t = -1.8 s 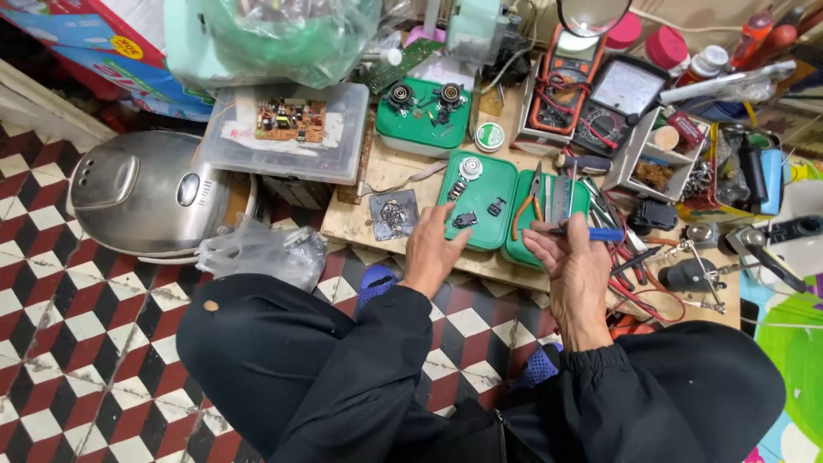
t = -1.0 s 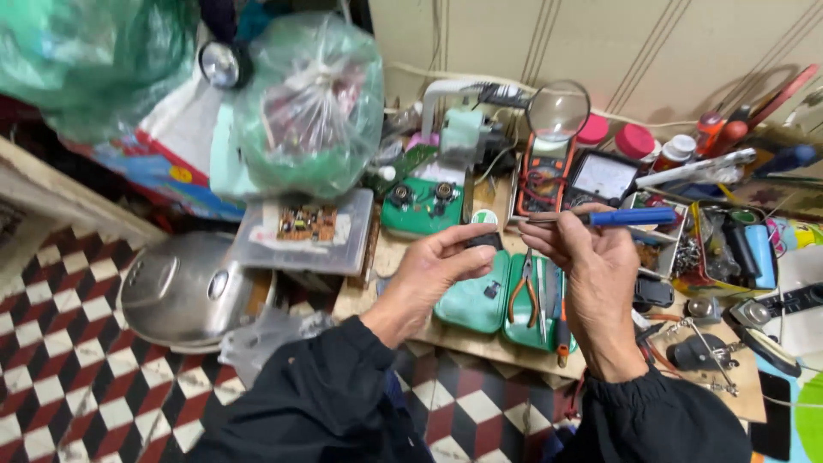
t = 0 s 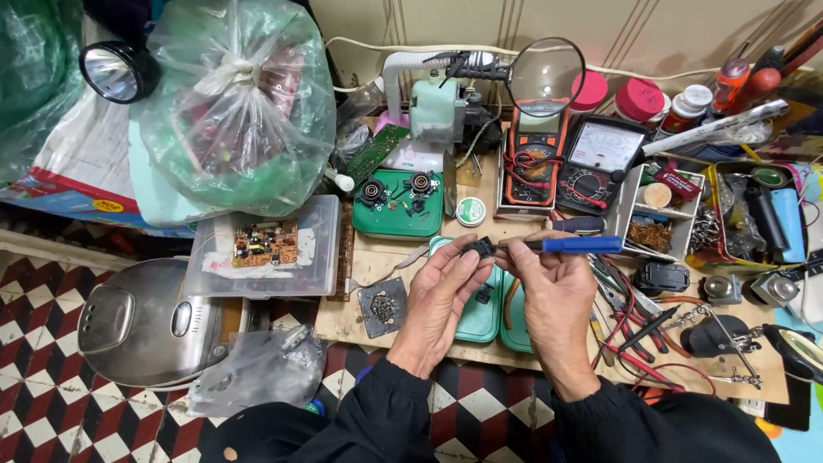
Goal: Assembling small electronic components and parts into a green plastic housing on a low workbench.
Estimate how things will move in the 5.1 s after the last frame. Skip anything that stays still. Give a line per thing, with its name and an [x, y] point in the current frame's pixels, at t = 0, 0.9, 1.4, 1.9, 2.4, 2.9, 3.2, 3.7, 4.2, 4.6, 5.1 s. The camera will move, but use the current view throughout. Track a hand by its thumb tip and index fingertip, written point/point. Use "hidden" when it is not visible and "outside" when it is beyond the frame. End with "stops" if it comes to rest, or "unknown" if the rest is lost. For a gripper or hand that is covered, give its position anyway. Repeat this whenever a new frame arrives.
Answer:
blue-handled screwdriver: [561, 244] hidden hidden hidden hidden [494, 340] [497, 340] [495, 338] [494, 340] [494, 339] [486, 340]
small black switch body: [477, 248] [446, 299] [384, 292] [387, 314] [412, 315] [444, 314] [448, 315] stops
left hand: [473, 257]/[474, 237] [458, 309]/[444, 289] [376, 302]/[379, 289] [378, 321]/[382, 308] [415, 332]/[416, 309] [453, 325]/[449, 305] stops
right hand: [518, 244]/[532, 238] [462, 338]/[461, 315] [455, 402]/[461, 399] [426, 391]/[412, 371] [477, 441]/[486, 426] [497, 346]/[491, 329] [492, 342]/[488, 324] [492, 344]/[485, 326] [489, 346]/[481, 325] [488, 345]/[481, 323] [483, 341]/[475, 324]

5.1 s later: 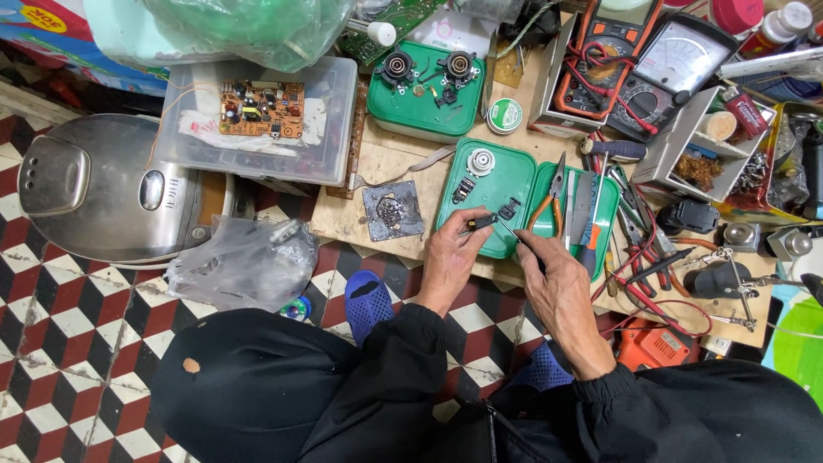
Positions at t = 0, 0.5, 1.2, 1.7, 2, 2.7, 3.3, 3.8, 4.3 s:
blue-handled screwdriver: [526, 247] [523, 251] [522, 250] [514, 254] [518, 250] [521, 249] [516, 252] [508, 251] [508, 252]
right hand: [523, 247]/[515, 230] [515, 249]/[509, 228] [514, 251]/[510, 230] [500, 254]/[503, 230] [513, 254]/[508, 234] [516, 254]/[508, 233] [510, 257]/[504, 234] [501, 254]/[500, 231] [498, 255]/[498, 231]

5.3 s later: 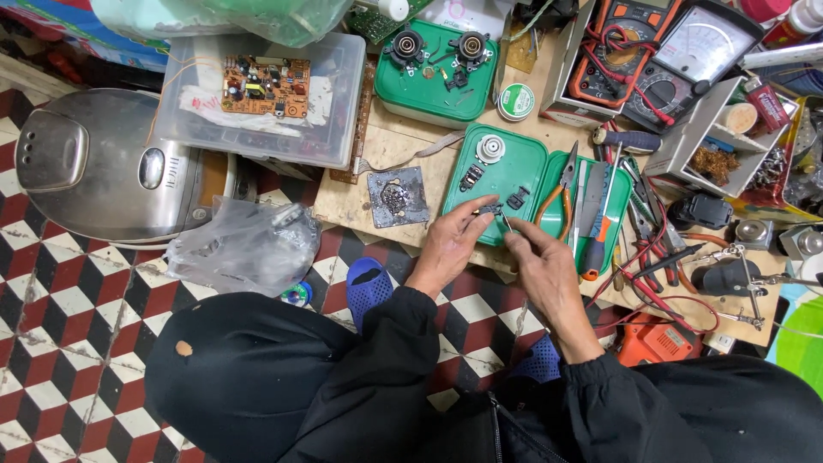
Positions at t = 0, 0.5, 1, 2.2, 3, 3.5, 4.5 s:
blue-handled screwdriver: [513, 234] [514, 233] [515, 233] [536, 246] [568, 279] [563, 272] [524, 228]
small black switch body: [489, 210] [499, 212] [499, 212] [498, 222] [524, 254] [517, 247] [490, 217]
left hand: [490, 217]/[494, 197] [492, 209]/[501, 194] [492, 211]/[499, 198] [483, 221]/[497, 205] [515, 265]/[514, 232] [512, 259]/[506, 232] [481, 220]/[479, 206]
right hand: [514, 237]/[508, 222] [516, 239]/[510, 213] [513, 238]/[506, 212] [526, 250]/[518, 235] [526, 276]/[533, 251] [528, 267]/[535, 237] [503, 224]/[502, 215]

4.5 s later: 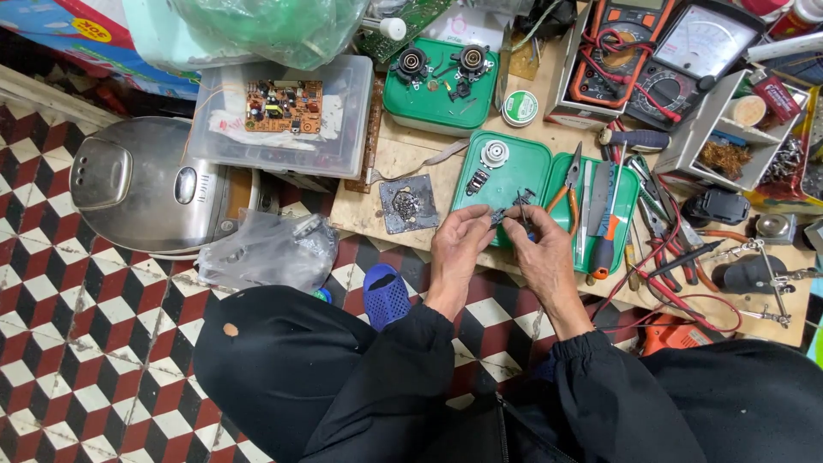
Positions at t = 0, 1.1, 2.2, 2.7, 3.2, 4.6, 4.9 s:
blue-handled screwdriver: [529, 226] [531, 220] [535, 234] [524, 229] [548, 230] stops
small black switch body: [495, 217] [483, 203] [471, 204] [466, 209] [467, 210] [476, 214] [478, 216]
small black plastic cover: hidden [500, 222] [501, 225] [502, 221] [526, 216] [518, 224] [518, 224]
left hand: [486, 219]/[485, 207] [479, 212]/[480, 201] [456, 206]/[463, 198] [455, 207]/[461, 200] [454, 210]/[462, 200] [461, 215]/[471, 203] [463, 216]/[472, 202]
right hand: [508, 223]/[507, 215] [510, 220]/[512, 215] [511, 231]/[521, 221] [511, 231]/[514, 221] [528, 228]/[535, 231] [530, 231]/[529, 242] [532, 231]/[529, 242]

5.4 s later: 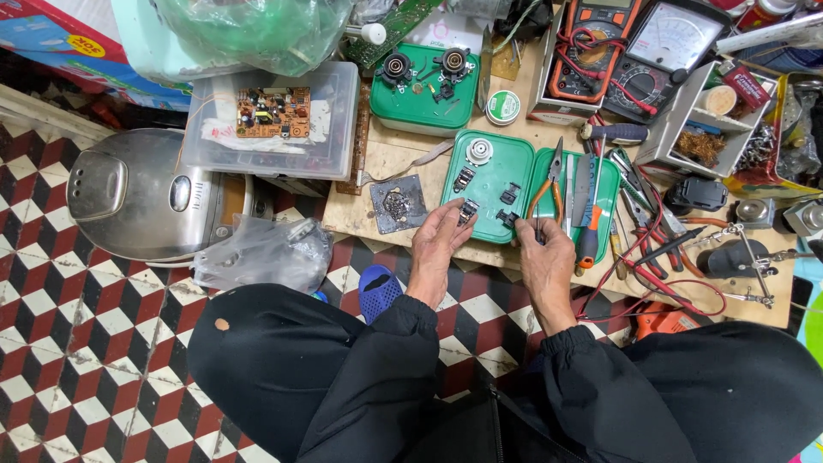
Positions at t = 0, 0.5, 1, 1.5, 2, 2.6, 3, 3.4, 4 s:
blue-handled screwdriver: [538, 229] [539, 228] [535, 200] [533, 190] [563, 217] [561, 271] [560, 273] [555, 271] [524, 217]
small black switch body: [467, 211] [472, 207] [480, 206] [484, 209] [471, 207] stops
small black plastic cover: [509, 194] [509, 194] [509, 194] [515, 190] [522, 217] [524, 242] [524, 242] [503, 234] [452, 217]
left hand: [454, 211]/[462, 199] [460, 210]/[463, 197] [470, 202]/[471, 194] [473, 205]/[473, 200] [475, 202]/[473, 188] [526, 253]/[526, 227] [526, 260]/[522, 230] [511, 245]/[502, 222] [458, 220]/[451, 219]
right hand: [521, 224]/[516, 234] [521, 220]/[516, 230] [513, 194]/[524, 175] [511, 192]/[521, 187] [541, 208]/[535, 201] [549, 235]/[536, 237] [549, 237]/[533, 233] [545, 232]/[533, 218] [506, 227]/[517, 212]

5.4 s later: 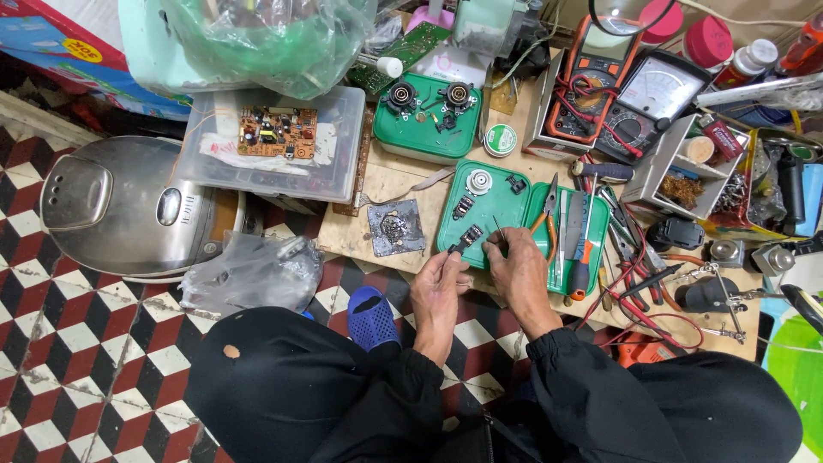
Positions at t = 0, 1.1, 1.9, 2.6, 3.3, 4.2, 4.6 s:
blue-handled screwdriver: [502, 239] [529, 256] [529, 262] [515, 237] [487, 260] [487, 260] hidden
small black plastic cover: [455, 250] [489, 208] [489, 208] [489, 208] [489, 208] hidden hidden
left hand: [457, 256]/[452, 254] [480, 230]/[476, 224] [484, 240]/[478, 242] [452, 260]/[443, 252] [459, 242]/[459, 219] [396, 139]/[386, 128] [395, 140]/[389, 137]
right hand: [485, 247]/[489, 244] [515, 254]/[517, 248] [518, 261]/[514, 257] [507, 246]/[520, 217] [474, 228]/[467, 230] [450, 173]/[449, 177] [416, 136]/[416, 141]

